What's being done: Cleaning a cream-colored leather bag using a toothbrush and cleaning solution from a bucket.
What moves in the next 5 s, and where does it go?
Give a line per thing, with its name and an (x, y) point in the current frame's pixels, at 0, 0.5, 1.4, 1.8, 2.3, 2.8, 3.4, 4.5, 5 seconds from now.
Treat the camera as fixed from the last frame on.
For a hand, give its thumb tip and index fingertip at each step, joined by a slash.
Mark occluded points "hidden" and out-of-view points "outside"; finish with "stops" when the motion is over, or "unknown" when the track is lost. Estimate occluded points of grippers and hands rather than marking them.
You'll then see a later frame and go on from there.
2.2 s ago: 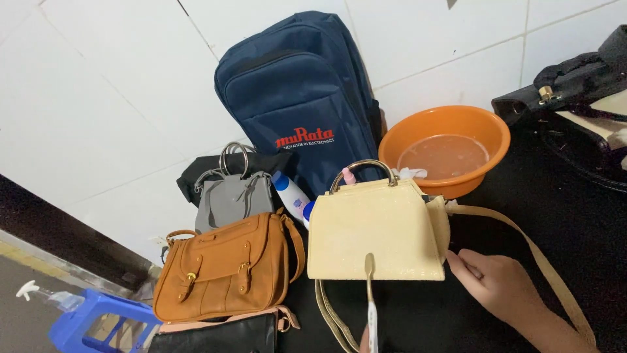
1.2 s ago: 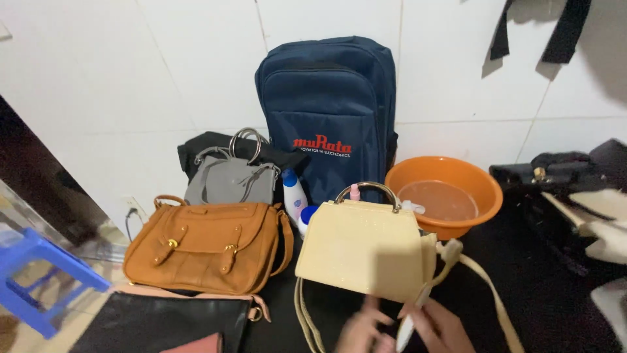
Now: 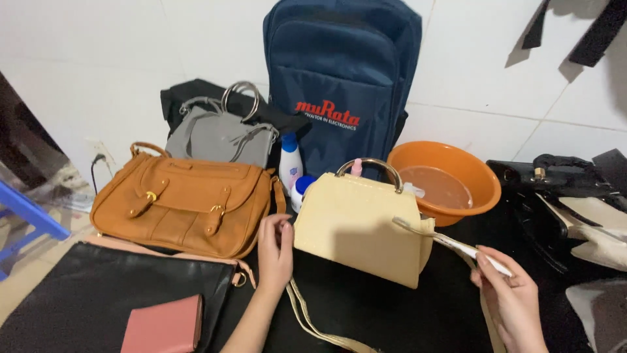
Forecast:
white and gold toothbrush: (451, 244) (452, 250) (435, 270) (426, 280) (425, 270) (435, 257) (423, 269) (414, 267) (433, 251)
right hand: (479, 261)/(475, 251) (481, 265)/(479, 257) (468, 278)/(461, 265) (458, 284)/(447, 273) (458, 281)/(449, 268) (463, 271)/(458, 259) (457, 278)/(448, 265) (444, 280)/(440, 265) (455, 276)/(453, 261)

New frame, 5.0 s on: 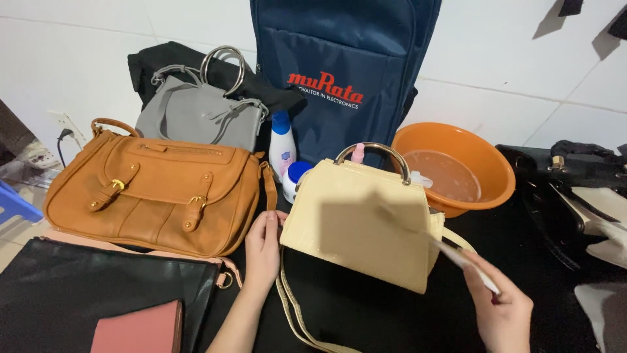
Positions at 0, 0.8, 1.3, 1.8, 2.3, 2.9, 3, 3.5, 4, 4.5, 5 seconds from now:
white and gold toothbrush: (440, 246) (420, 264) (447, 244) (436, 259) (442, 254) (458, 240) (449, 250) (449, 248) (438, 256) (447, 250) (460, 242)
right hand: (464, 273)/(462, 257) (460, 278)/(451, 268) (481, 262)/(477, 256) (474, 266)/(463, 260) (480, 263)/(472, 257) (494, 256)/(482, 248) (481, 264)/(471, 254) (478, 264)/(474, 256) (475, 268)/(472, 261) (480, 262)/(475, 253) (491, 259)/(485, 250)

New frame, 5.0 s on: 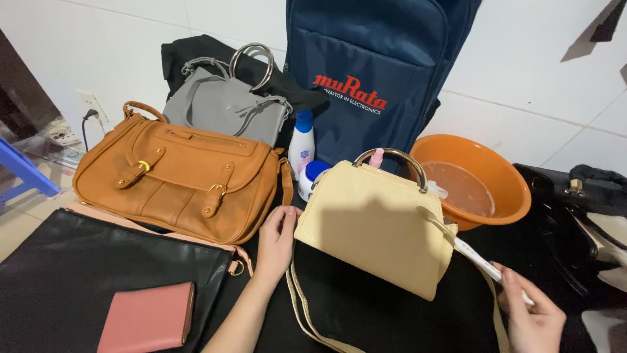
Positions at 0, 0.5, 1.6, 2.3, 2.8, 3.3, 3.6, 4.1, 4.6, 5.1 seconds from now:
white and gold toothbrush: (471, 254) (447, 265) (446, 259) (441, 257) (441, 258) (443, 257) stops
left hand: (291, 210)/(303, 218) (292, 209)/(303, 219) (292, 212)/(300, 219) (293, 212)/(300, 220) (293, 213)/(300, 221) (294, 212)/(300, 221) (294, 213)/(301, 221) (295, 213)/(300, 221) (294, 214)/(299, 219) (294, 214)/(290, 219)
right hand: (502, 274)/(496, 265) (480, 281)/(470, 273) (466, 284)/(476, 272) (464, 281)/(471, 278) (461, 281)/(465, 288) (464, 282)/(467, 291) (463, 281)/(466, 290) (463, 282)/(465, 291) (464, 282)/(464, 286) (467, 282)/(471, 280)

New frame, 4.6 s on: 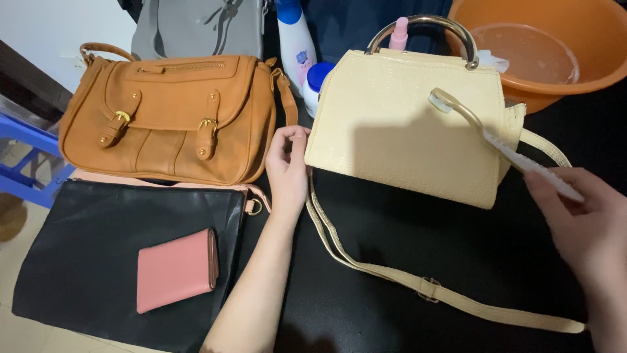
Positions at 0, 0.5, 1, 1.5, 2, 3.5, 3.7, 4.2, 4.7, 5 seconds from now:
left hand: (300, 132)/(309, 137) (300, 132)/(297, 140) (287, 131)/(288, 161) (288, 134)/(283, 134) (283, 134)/(280, 134) (277, 133)/(273, 133) stops
right hand: (533, 175)/(533, 180) (537, 174)/(542, 170) (542, 173)/(547, 177) (545, 168)/(544, 185) (545, 172)/(546, 181) (536, 178)/(545, 176) (536, 178)/(544, 176) (531, 179)/(537, 176) (530, 178)/(534, 176) (529, 180)/(531, 179)

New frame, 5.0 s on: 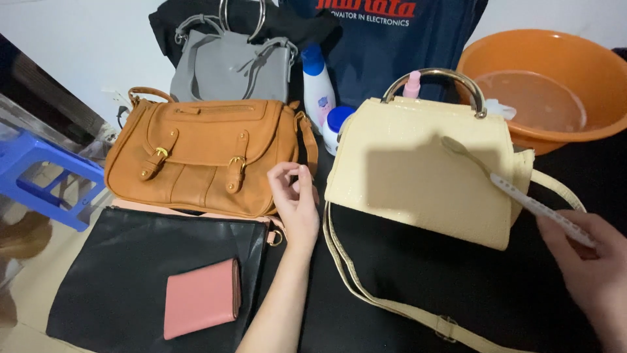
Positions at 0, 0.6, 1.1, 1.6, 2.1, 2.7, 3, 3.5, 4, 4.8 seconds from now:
left hand: (303, 170)/(297, 169) (299, 169)/(296, 169) (305, 168)/(297, 172) (303, 164)/(299, 183) (298, 163)/(296, 183) (313, 165)/(291, 200) (305, 163)/(294, 188) (298, 162)/(305, 180) (298, 162)/(307, 182) (297, 164)/(301, 183)

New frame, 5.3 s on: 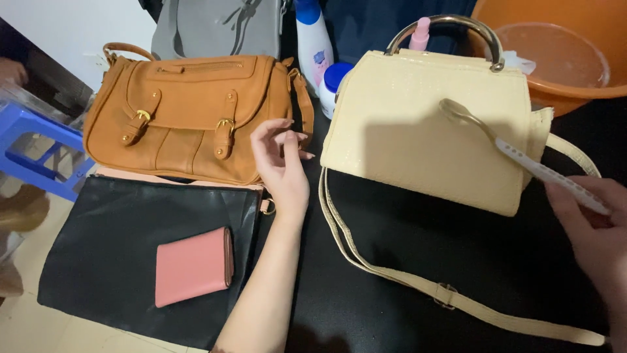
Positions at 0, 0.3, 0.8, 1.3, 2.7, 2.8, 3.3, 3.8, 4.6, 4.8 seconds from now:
white and gold toothbrush: (519, 158) (522, 158) (522, 158) (520, 160) (514, 163) (514, 164) (512, 163) (512, 163) (515, 161) (532, 156)
left hand: (289, 133)/(283, 125) (287, 136)/(289, 135) (297, 132)/(292, 136) (305, 132)/(300, 146) (287, 139)/(277, 142) (289, 139)/(278, 140) (288, 141)/(279, 138) (287, 143)/(278, 141) (285, 155)/(278, 148) (285, 151)/(278, 148)
right hand: (552, 188)/(558, 187) (555, 189)/(560, 187) (555, 190)/(560, 188) (553, 191)/(556, 190) (549, 193)/(554, 188) (550, 193)/(555, 187) (549, 193)/(554, 187) (547, 193)/(555, 188) (549, 193)/(558, 184) (572, 185)/(579, 176)

